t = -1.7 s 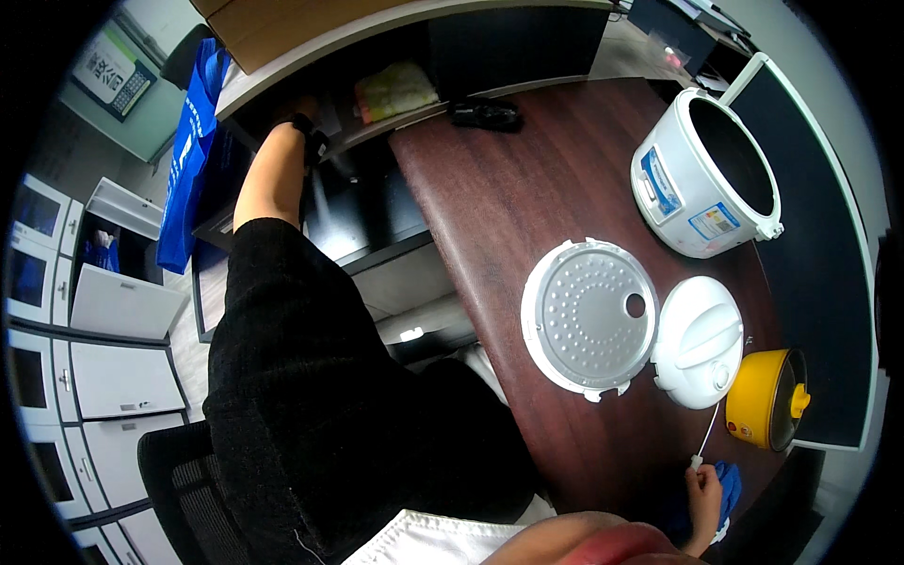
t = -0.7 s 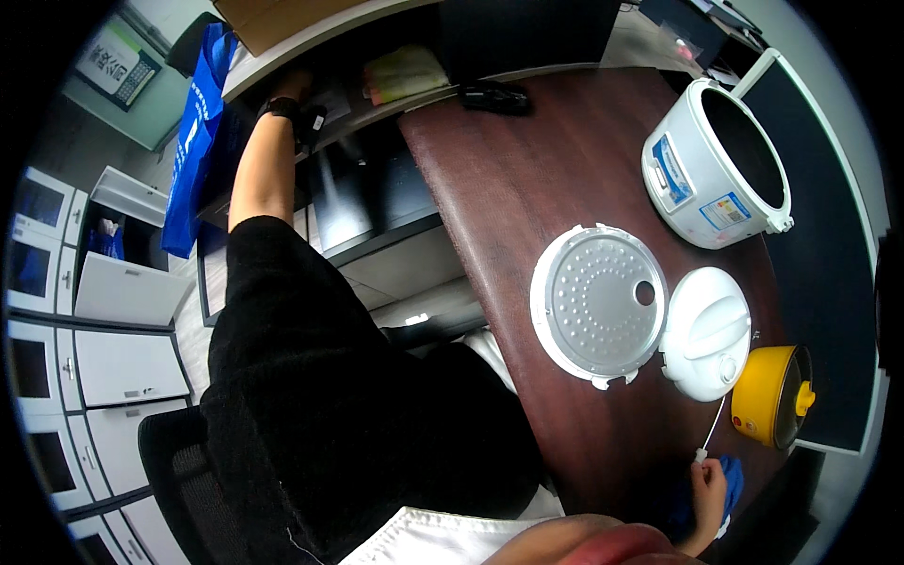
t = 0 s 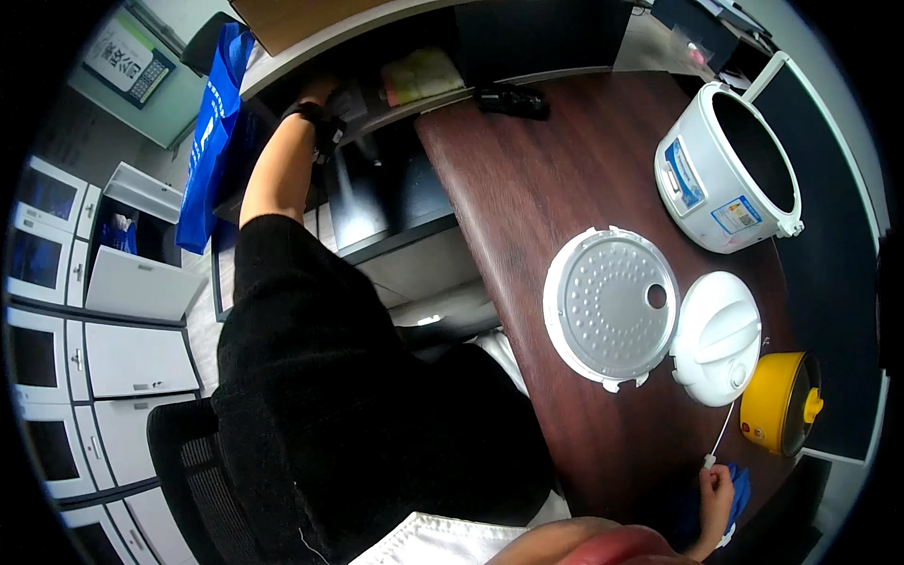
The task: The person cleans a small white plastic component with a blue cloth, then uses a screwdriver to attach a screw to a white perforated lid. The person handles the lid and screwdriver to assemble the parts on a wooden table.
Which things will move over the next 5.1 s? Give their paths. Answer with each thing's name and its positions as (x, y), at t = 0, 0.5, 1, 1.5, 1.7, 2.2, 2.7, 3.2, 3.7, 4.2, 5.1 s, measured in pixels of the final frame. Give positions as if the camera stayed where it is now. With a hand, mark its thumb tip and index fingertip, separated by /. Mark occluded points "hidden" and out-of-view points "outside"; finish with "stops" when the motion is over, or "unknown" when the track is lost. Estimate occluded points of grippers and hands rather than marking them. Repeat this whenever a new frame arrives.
left hand: (331, 70)/(324, 56) (337, 80)/(329, 72) (339, 86)/(333, 90) (342, 93)/(330, 84) (355, 90)/(337, 87) (341, 93)/(337, 83) (339, 92)/(338, 82) (312, 64)/(308, 55) (302, 115)/(307, 102) (316, 107)/(314, 103) (311, 115)/(312, 113)

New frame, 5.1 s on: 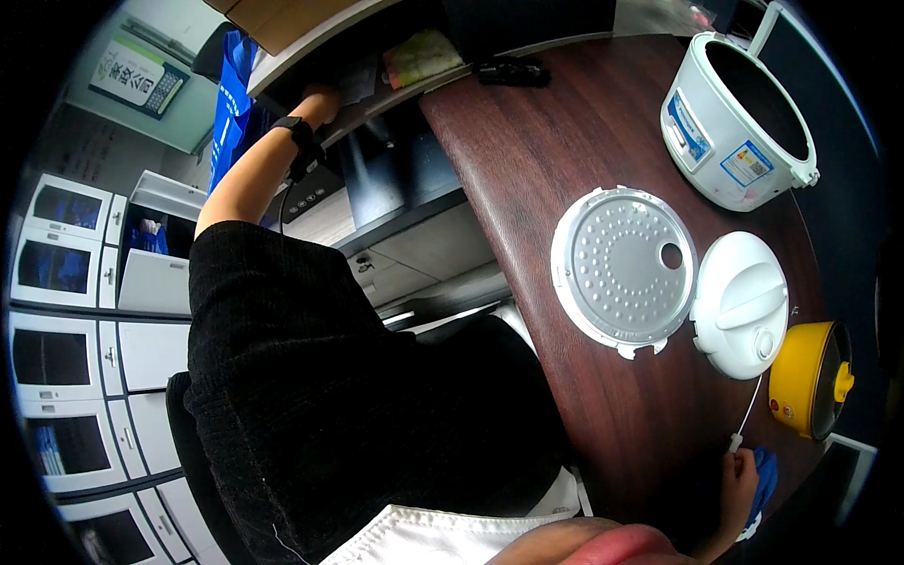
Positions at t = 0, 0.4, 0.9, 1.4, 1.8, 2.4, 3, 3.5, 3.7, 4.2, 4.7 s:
small black screw: hidden hidden hidden hidden hidden hidden hidden (715, 341) (713, 342) (698, 349) (685, 354)
left hand: (322, 109)/(323, 107) (324, 71)/(321, 76) (681, 133)/(682, 158) (762, 302)/(752, 327) (749, 326)/(736, 338) (745, 305)/(738, 325) (741, 331)/(737, 334) (714, 360)/(728, 337) (712, 361)/(726, 338) (707, 357)/(709, 331) (702, 318)/(706, 336)
right hand: (730, 454)/(730, 457) (732, 448)/(730, 451) (727, 461)/(732, 458) (739, 393)/(751, 387) (738, 344)/(751, 338) (730, 348)/(730, 349) (744, 356)/(727, 348) (737, 362)/(721, 354) (730, 364)/(716, 359) (729, 359)/(710, 359) (713, 383)/(715, 388)

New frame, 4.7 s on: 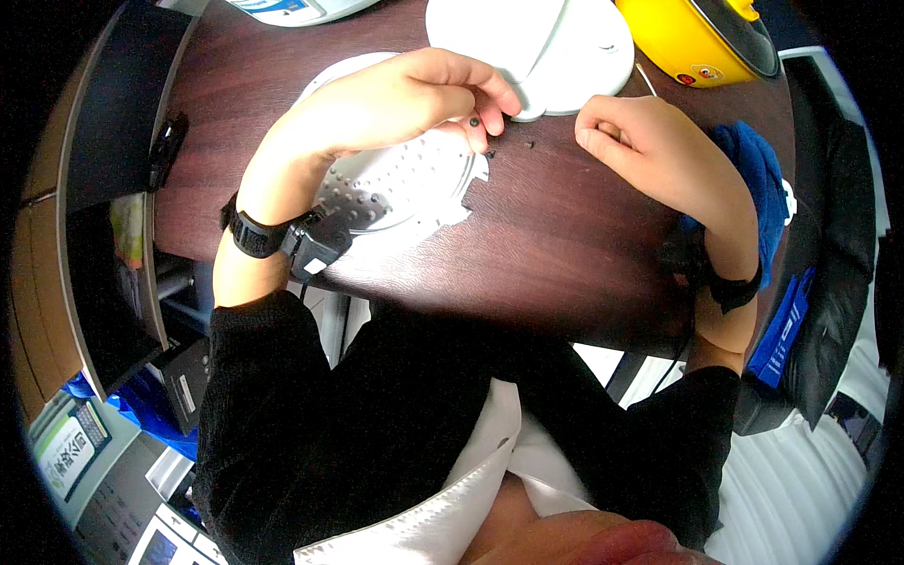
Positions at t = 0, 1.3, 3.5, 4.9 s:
left hand: (480, 103)/(516, 108) (129, 316)/(125, 322) (135, 221)/(140, 206) (381, 54)/(359, 42)
right hand: (583, 139)/(596, 137) (598, 135)/(610, 130) (585, 126)/(587, 122) (551, 102)/(530, 88)

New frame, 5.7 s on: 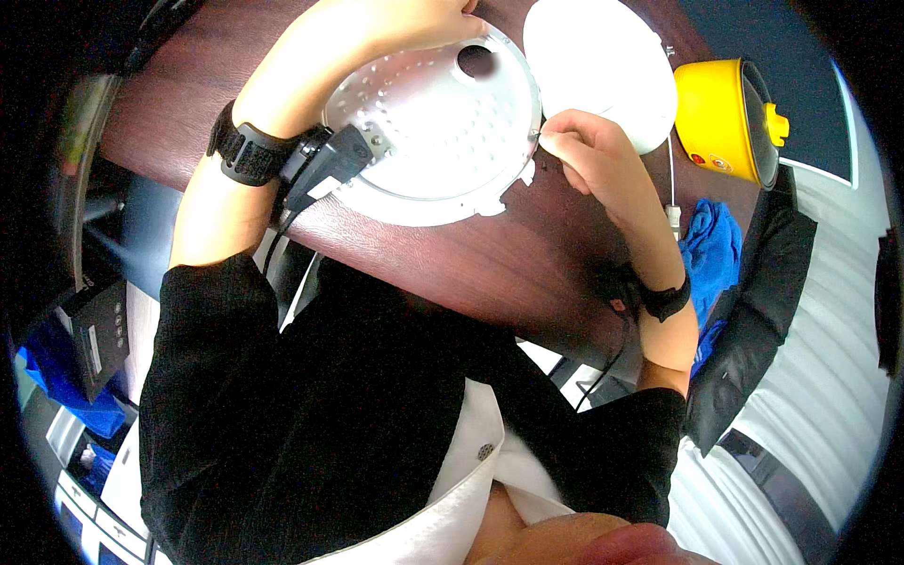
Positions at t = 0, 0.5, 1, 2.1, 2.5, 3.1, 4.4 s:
left hand: (475, 17)/(452, 13) (472, 27)/(453, 12) (472, 25)/(450, 15) (432, 94)/(453, 16) stops
right hand: (543, 138)/(540, 145) (547, 135)/(551, 131) (558, 129)/(561, 123) (537, 129)/(558, 128) (548, 131)/(557, 126) (539, 130)/(548, 137) (542, 128)/(549, 134)

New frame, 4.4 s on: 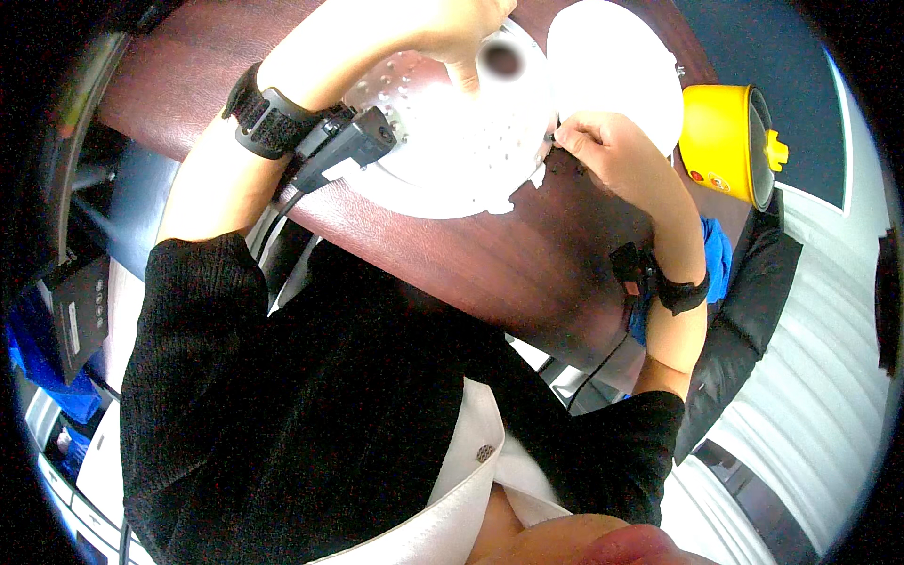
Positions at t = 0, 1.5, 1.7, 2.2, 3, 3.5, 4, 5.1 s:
white-rimmed perforated metal lid: (448, 114) (447, 116) (447, 116) (447, 116) (446, 116) (445, 118) (467, 107) (625, 190)
small black screw: (549, 137) hidden hidden (549, 135) hidden hidden hidden (708, 181)
left hand: (456, 88)/(485, 12) (457, 85)/(486, 14) (457, 91)/(490, 13) (457, 89)/(486, 12) (456, 87)/(486, 11) (479, 72)/(485, 14) (486, 59)/(504, 1) (620, 135)/(626, 106)
right hand: (557, 131)/(561, 138) (553, 136)/(560, 133) (557, 135)/(566, 131) (563, 137)/(564, 127) (572, 142)/(567, 130) (585, 149)/(594, 149) (600, 186)/(605, 192) (712, 190)/(699, 174)

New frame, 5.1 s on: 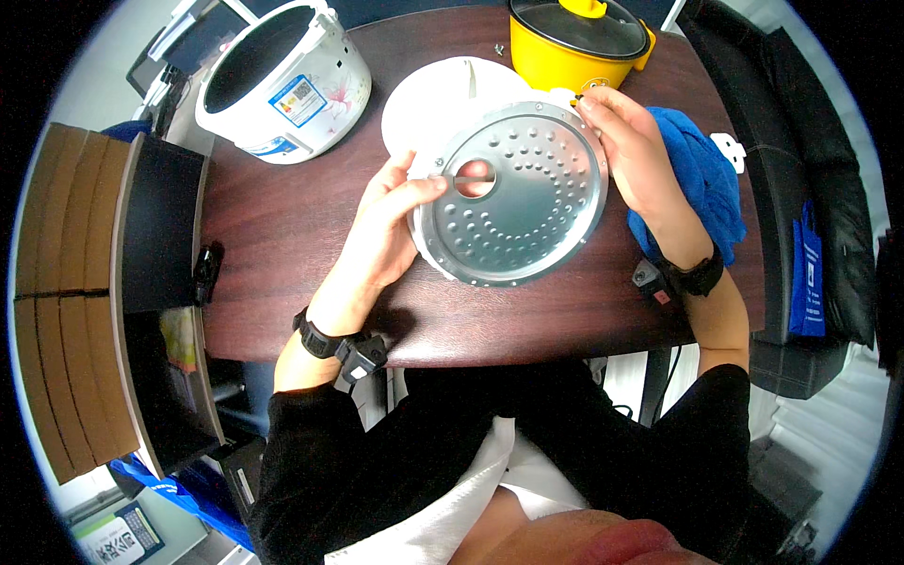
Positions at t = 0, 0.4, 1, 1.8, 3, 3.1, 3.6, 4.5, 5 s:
white-rimmed perforated metal lid: (511, 194) (541, 200) (554, 150) (564, 141) (578, 137) stops
small black screw: (578, 97) (566, 90) (581, 107) (595, 108) (616, 112) (617, 110) (605, 113) stops
left hand: (438, 181)/(451, 140) (502, 179)/(515, 144) (549, 160)/(548, 85) (566, 173)/(566, 81) (585, 175)/(585, 95) (586, 174)/(585, 95) (600, 150)/(583, 98) (596, 140)/(581, 97) (589, 131)/(576, 94)
right hand: (587, 100)/(569, 102) (570, 98)/(561, 99) (578, 117)/(587, 111) (597, 119)/(601, 113) (621, 120)/(624, 109) (620, 123)/(622, 110) (610, 122)/(615, 110) stops

